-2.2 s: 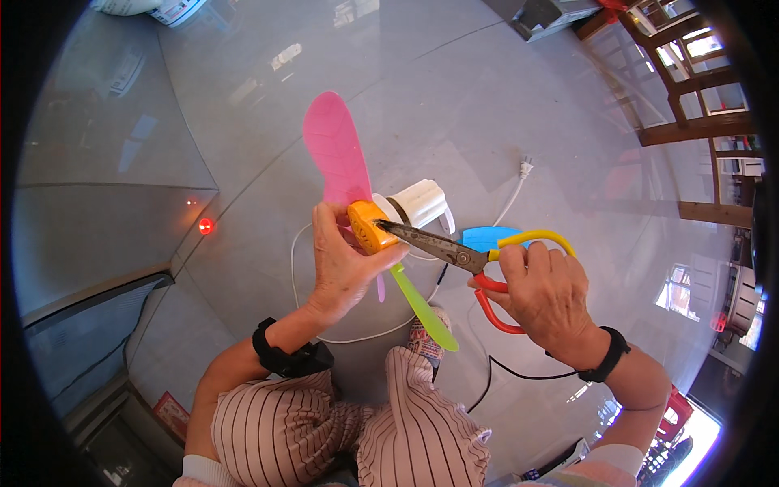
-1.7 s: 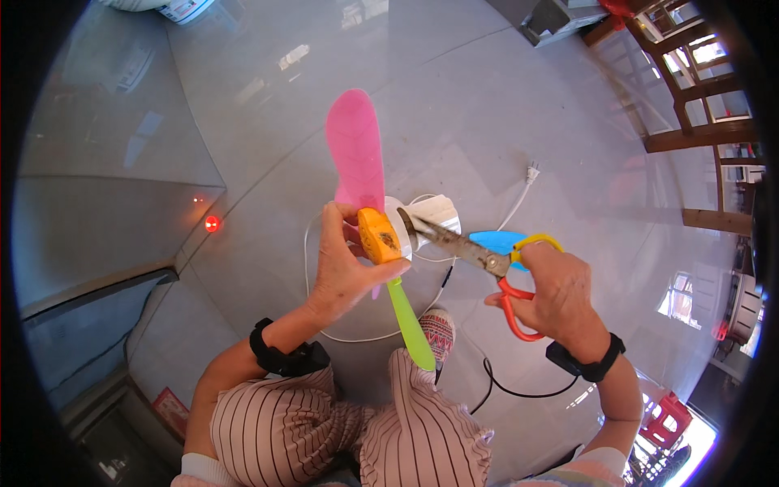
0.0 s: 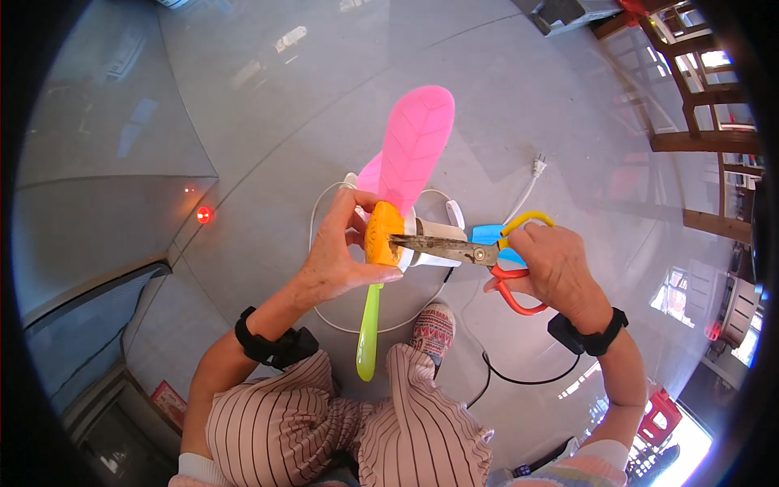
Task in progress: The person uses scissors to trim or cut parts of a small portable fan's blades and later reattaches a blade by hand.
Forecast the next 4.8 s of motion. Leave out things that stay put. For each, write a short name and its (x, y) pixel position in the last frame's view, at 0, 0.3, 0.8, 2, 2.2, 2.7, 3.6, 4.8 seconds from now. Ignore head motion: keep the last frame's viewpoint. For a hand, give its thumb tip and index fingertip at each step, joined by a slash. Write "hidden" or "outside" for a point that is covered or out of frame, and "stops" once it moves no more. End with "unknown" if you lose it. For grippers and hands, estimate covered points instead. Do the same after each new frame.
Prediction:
small fan with pink and green blades: (391, 235) (391, 235) (388, 227) (333, 193) (341, 192) (356, 192) (390, 163) (392, 169)
scissors with red and yellow handles: (481, 254) (477, 256) (466, 272) (550, 285) stops
blue fan blade: (497, 241) (497, 241) (497, 241) (495, 241) (498, 243) (360, 172) (231, 188) (228, 192)
left hand: (396, 273)/(383, 208) (396, 273)/(384, 211) (397, 262)/(378, 201) (353, 218)/(319, 168) (359, 216)/(325, 171) (393, 208)/(347, 168) (423, 228)/(379, 181) (430, 232)/(388, 182)
right hand: (487, 291)/(516, 247) (482, 289)/(517, 254) (462, 316)/(501, 285) (504, 264)/(524, 229) (503, 270)/(524, 240) (376, 273)/(361, 116) (244, 208)/(215, 174) (244, 211)/(211, 178)

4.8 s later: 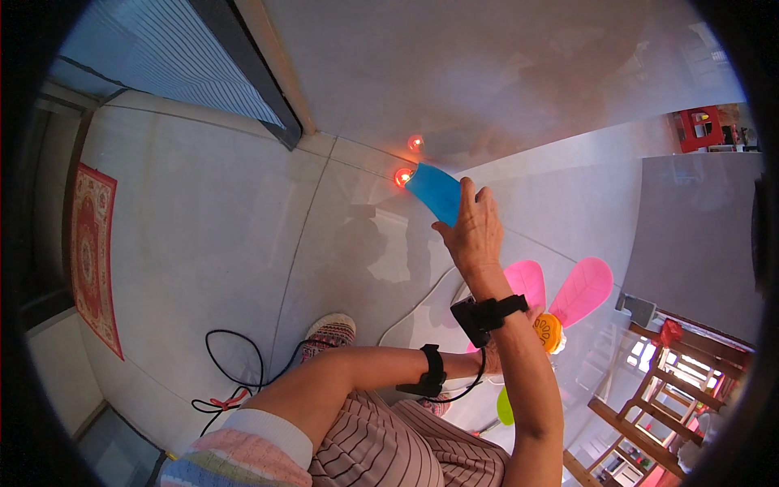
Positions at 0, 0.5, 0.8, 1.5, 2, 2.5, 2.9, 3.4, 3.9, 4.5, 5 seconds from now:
small fan with pink and green blades: (547, 332) (547, 333) (547, 333) (547, 333) (547, 333) (547, 332) (548, 332) (546, 331) (527, 323) stops
blue fan blade: (437, 192) (437, 193) (437, 194) (437, 195) (436, 197) (433, 198) (437, 194) (435, 194) (600, 329) (575, 364) (578, 356)
left hand: (530, 375)/(536, 333) (527, 373)/(533, 332) (530, 373)/(537, 332) (531, 372)/(537, 332) (529, 372)/(536, 333) (528, 372)/(533, 333) (526, 373)/(532, 334) (523, 373)/(529, 335) (526, 344)/(530, 298) (526, 345)/(531, 303) (528, 348)/(533, 305)
right hand: (442, 229)/(464, 184) (443, 228)/(465, 183) (443, 229)/(465, 183) (443, 231)/(465, 185) (442, 234)/(463, 189) (438, 235)/(462, 190) (441, 232)/(466, 189) (438, 230)/(462, 188) (594, 373)/(642, 334) (580, 391)/(607, 365) (589, 382)/(609, 355)

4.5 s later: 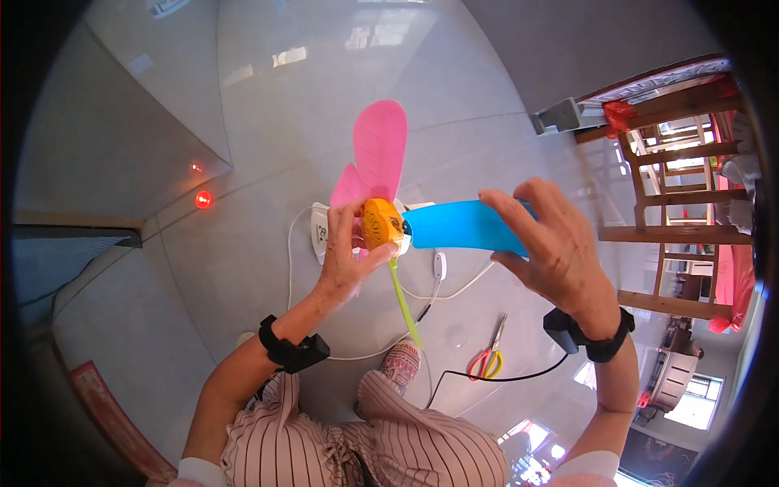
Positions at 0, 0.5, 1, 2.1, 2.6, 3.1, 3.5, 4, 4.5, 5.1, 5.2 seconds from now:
blue fan blade: (469, 226) (455, 214) (431, 215) (423, 200) (472, 194) (480, 194) (477, 199) (479, 198) (473, 171) (488, 203) (484, 202)
left hand: (395, 247)/(372, 203) (398, 249)/(373, 203) (399, 246)/(376, 204) (405, 223)/(410, 205) (403, 218)/(405, 210) (398, 248)/(375, 190) (405, 241)/(375, 194) (405, 241)/(373, 197) stops
right hand: (505, 251)/(489, 199) (501, 234)/(469, 186) (483, 217)/(427, 190) (453, 219)/(401, 190) (404, 234)/(416, 206) (415, 220)/(420, 206) (416, 224)/(420, 210) (419, 220)/(427, 203) (420, 221)/(421, 202) (421, 225)/(427, 212) (419, 229)/(422, 214)

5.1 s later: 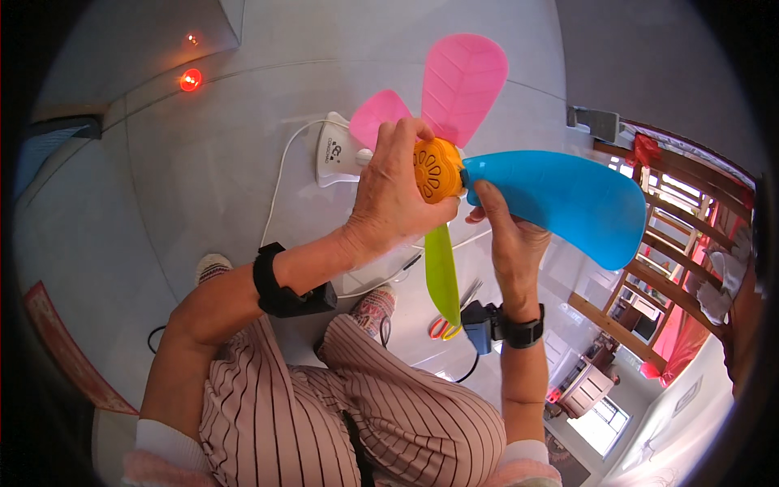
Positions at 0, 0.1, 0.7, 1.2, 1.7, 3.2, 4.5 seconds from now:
small fan with pink and green blades: (435, 170) (433, 172) (429, 172) (430, 171) (421, 172) (423, 171) (403, 226)
blue fan blade: (559, 198) (557, 196) (544, 208) (533, 195) (534, 197) (544, 193) (452, 330)
left hand: (446, 197)/(431, 137) (445, 199)/(428, 139) (439, 196)/(423, 136) (430, 353)/(460, 299) outside (434, 207)/(414, 146) (411, 255)/(398, 191)
right hand: (478, 188)/(487, 175) (475, 192)/(483, 176) (472, 189)/(473, 178) (460, 186)/(461, 170) (461, 188)/(465, 172) (456, 189)/(463, 170) (421, 279)/(429, 261)

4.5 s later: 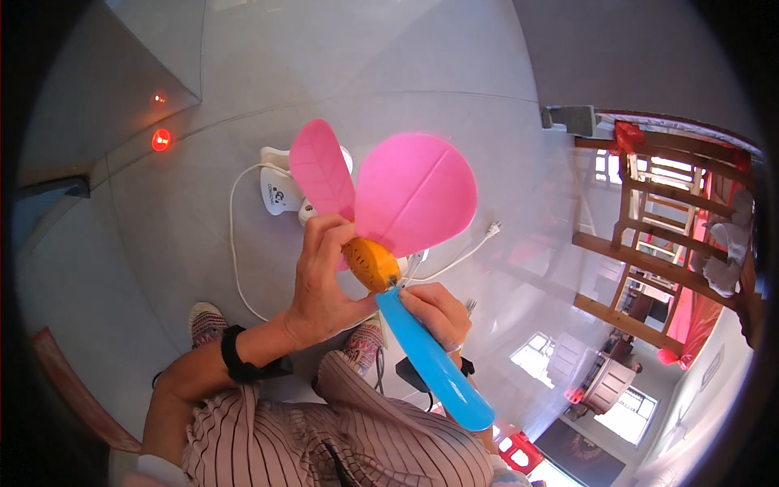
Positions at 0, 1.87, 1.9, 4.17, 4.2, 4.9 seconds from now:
small fan with pink and green blades: (371, 262) (359, 242) (358, 241) (369, 218) (371, 216) (379, 197)
blue fan blade: (432, 359) (404, 363) (410, 360) (487, 259) (489, 259) (506, 208)
left hand: (385, 289)/(361, 229) (374, 274)/(344, 209) (373, 274)/(344, 209) (378, 252)/(364, 185) (379, 248)/(366, 180) (398, 229)/(376, 167)
right hand: (396, 311)/(402, 294) (383, 304)/(390, 288) (382, 303)/(389, 286) (413, 257)/(417, 241) (414, 254)/(419, 235) (429, 220)/(433, 198)

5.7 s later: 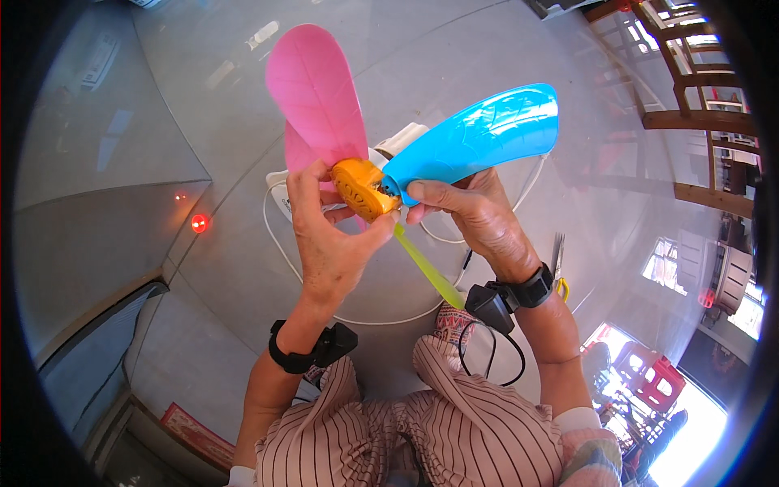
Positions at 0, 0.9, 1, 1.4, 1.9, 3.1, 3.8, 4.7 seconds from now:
small fan with pink and green blades: (364, 189) (344, 200) (331, 194) (300, 179) (339, 179) stops
scissors with red and yellow handles: (557, 272) (557, 272) (557, 272) (557, 272) (557, 272) (532, 264) (506, 226) (496, 235)
blue fan blade: (472, 140) (472, 147) (473, 147) (519, 156) (527, 154) (419, 120) (429, 139) (438, 153)
left hand: (391, 213)/(340, 162) (368, 228)/(307, 181) (347, 228)/(293, 184) (302, 197)/(278, 172) (452, 208)/(431, 110) (449, 152)/(432, 126) (456, 167)/(452, 149) (464, 184)/(460, 162)
right hand: (412, 189)/(407, 159) (420, 191)/(413, 171) (422, 195)/(415, 174) (478, 197)/(462, 177) (530, 239)/(507, 227) (506, 284)/(520, 268) (469, 271)/(519, 219) (463, 282)/(503, 240)

